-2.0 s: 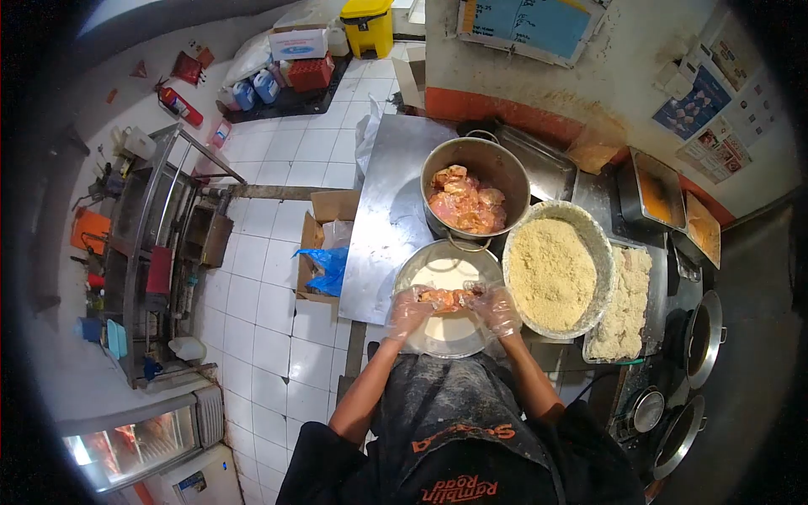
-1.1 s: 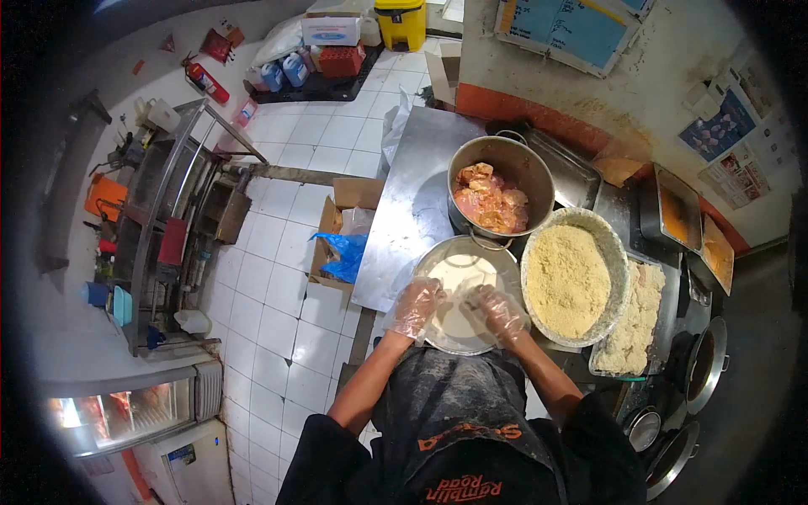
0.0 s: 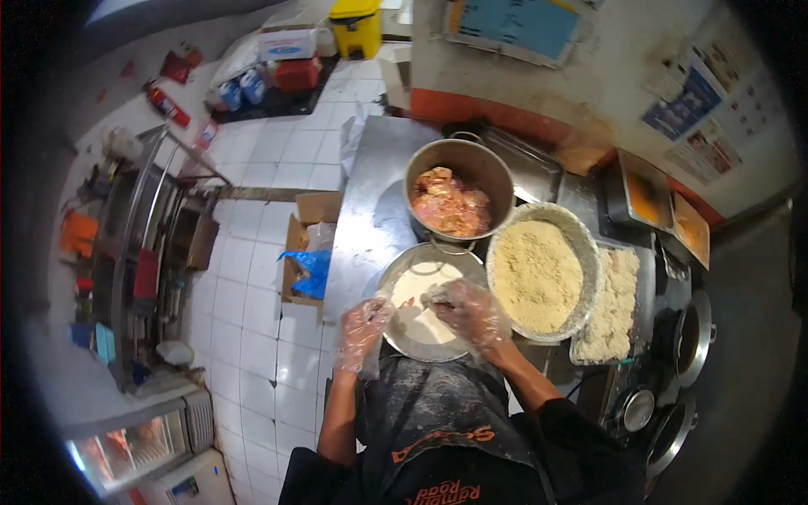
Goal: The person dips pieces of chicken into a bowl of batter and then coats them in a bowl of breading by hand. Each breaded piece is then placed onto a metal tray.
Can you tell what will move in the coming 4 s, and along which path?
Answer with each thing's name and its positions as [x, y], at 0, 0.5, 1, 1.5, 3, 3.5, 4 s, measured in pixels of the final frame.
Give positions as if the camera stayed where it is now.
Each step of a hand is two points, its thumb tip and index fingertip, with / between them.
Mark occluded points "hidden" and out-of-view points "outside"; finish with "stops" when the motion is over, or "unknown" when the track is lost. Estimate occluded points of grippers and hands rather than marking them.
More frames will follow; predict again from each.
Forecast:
chicken piece: [431, 299] [435, 296] [432, 296] [518, 267] [544, 294] hidden hidden
left hand: [386, 309]/[382, 301] [373, 314]/[372, 307] [365, 305]/[363, 300] [394, 312]/[391, 307] [532, 253]/[517, 259] [501, 272]/[498, 258] [497, 290]/[482, 266]
right hand: [437, 305]/[438, 291] [440, 309]/[442, 295] [438, 308]/[439, 297] [532, 276]/[536, 260] [555, 269]/[553, 260] [523, 236]/[523, 231] [511, 275]/[509, 267]

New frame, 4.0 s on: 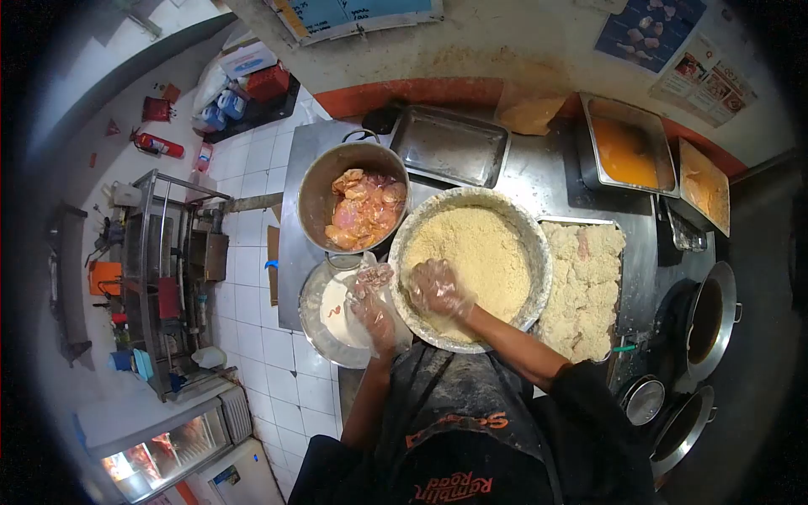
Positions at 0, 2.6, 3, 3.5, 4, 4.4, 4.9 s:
chicken piece: hidden hidden [438, 245] [456, 267] [550, 271] [574, 348] [558, 345]
left hand: [376, 309]/[358, 285] [423, 278]/[411, 262] [454, 257]/[429, 243] [451, 269]/[452, 253] [425, 290]/[423, 275] [440, 305]/[436, 283] [448, 312]/[441, 290]
right hand: [410, 284]/[411, 274] [446, 228]/[443, 220] [528, 220]/[514, 212] [489, 259]/[493, 245] [561, 272]/[557, 258] [593, 346]/[592, 335] [565, 356]/[571, 340]

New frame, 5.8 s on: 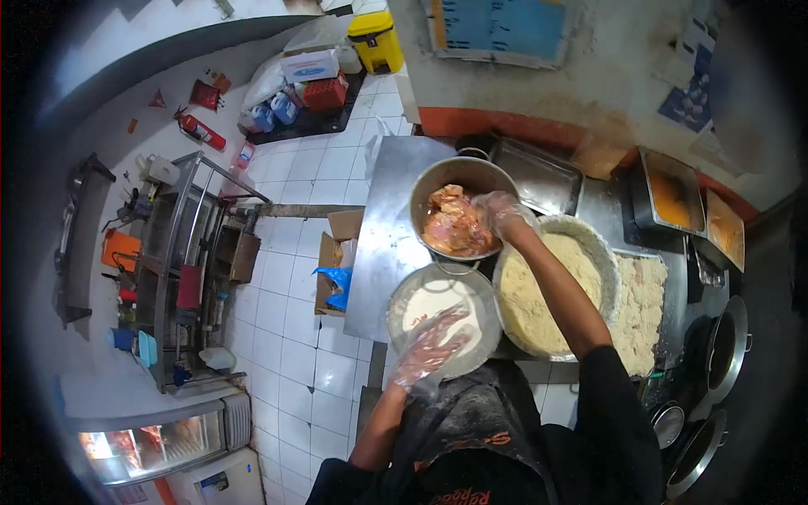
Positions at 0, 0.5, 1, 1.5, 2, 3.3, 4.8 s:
chicken piece: hidden [478, 208] [479, 198] [487, 208] [438, 304] [442, 333] [439, 324]
left hand: [446, 331]/[456, 309] [361, 333]/[359, 316] [388, 314]/[391, 298] [402, 310]/[407, 290] [415, 298]/[424, 286] [376, 308]/[378, 297] [372, 317]/[373, 307]
right hand: [486, 206]/[484, 201] [472, 204]/[482, 207] [463, 191]/[466, 194] [472, 203]/[490, 195] [454, 295]/[463, 286] [437, 326]/[435, 325] [433, 323]/[441, 318]

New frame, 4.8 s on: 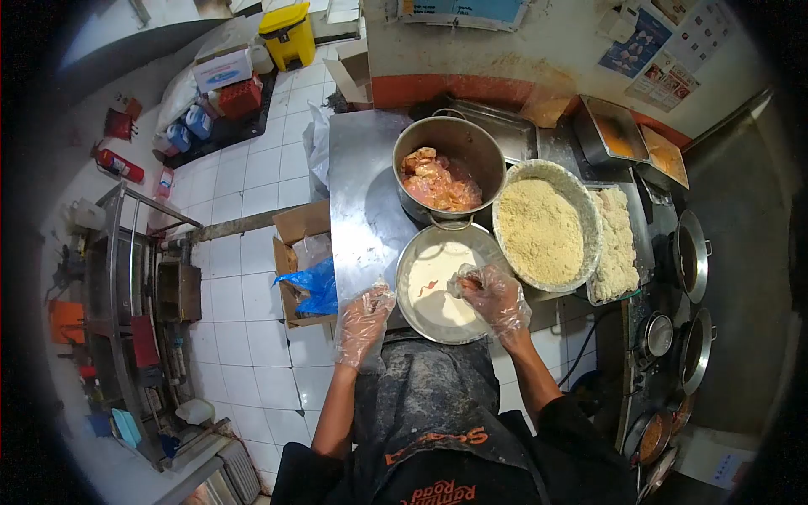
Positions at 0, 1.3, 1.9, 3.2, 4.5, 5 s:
chicken piece: [462, 284] [550, 232] [550, 232] hidden hidden hidden
left hand: [390, 298]/[384, 288] [537, 233]/[521, 222] [539, 198]/[524, 190] [495, 240]/[486, 222] [565, 231]/[562, 208] [559, 269]/[531, 264]
right hand: [463, 282]/[470, 274] [573, 217]/[576, 214] [557, 187]/[558, 190] [503, 247]/[499, 238] [597, 193]/[587, 195] [555, 258]/[553, 246]

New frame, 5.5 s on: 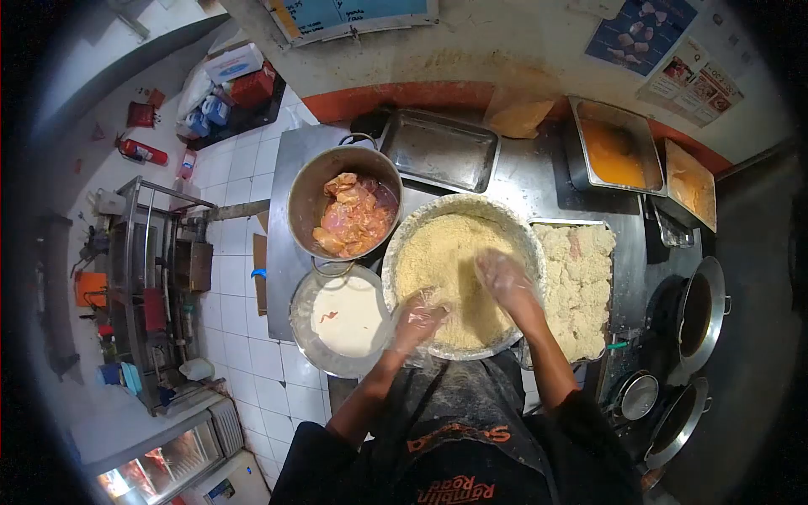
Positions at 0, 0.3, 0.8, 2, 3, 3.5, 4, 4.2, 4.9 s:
chicken piece: hidden hidden hidden [453, 278] [591, 243] stops
chicken piece: hidden hidden hidden hidden hidden hidden hidden [330, 206] [300, 251]
left hand: [447, 304]/[441, 291] [438, 316]/[437, 309] [436, 306]/[422, 311] [439, 286]/[441, 274] [440, 297]/[437, 287] [458, 312]/[449, 286] [319, 327]/[336, 309] [291, 350]/[295, 329] [280, 272]/[298, 255]
right hand: [482, 268]/[480, 255] [429, 244]/[428, 233] [458, 220]/[447, 217] [468, 303]/[469, 267] [610, 237]/[608, 230] [624, 241]/[623, 231] [350, 197]/[350, 188] [330, 188]/[331, 180] [303, 242]/[310, 229]

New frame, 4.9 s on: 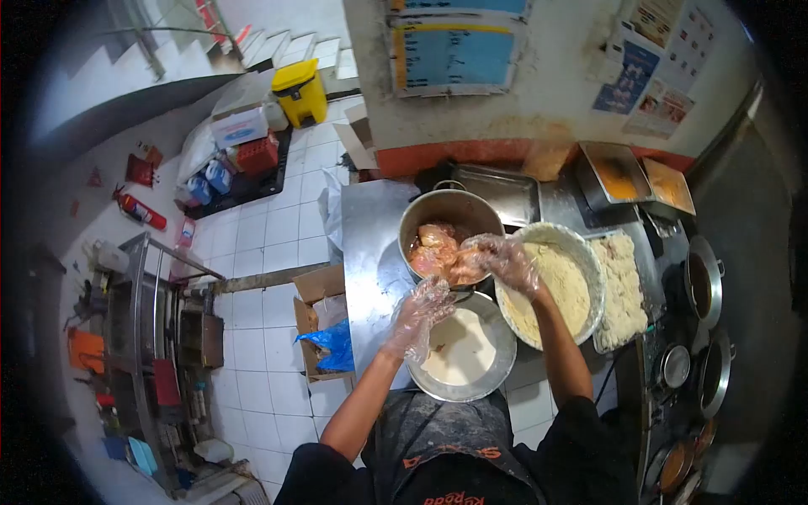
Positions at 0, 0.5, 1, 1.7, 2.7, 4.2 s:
chicken piece: [465, 265] [455, 338] [457, 335] [467, 345] [469, 347] [548, 297]
left hand: [439, 291]/[442, 278] [439, 339]/[438, 334] [426, 331]/[426, 325] [403, 357]/[400, 350] [407, 366]/[403, 357] [521, 322]/[513, 312]
right hand: [475, 253]/[470, 245] [479, 333]/[478, 326] [481, 334]/[486, 329] [475, 349]/[479, 340] [475, 353]/[482, 344] [587, 296]/[587, 287]

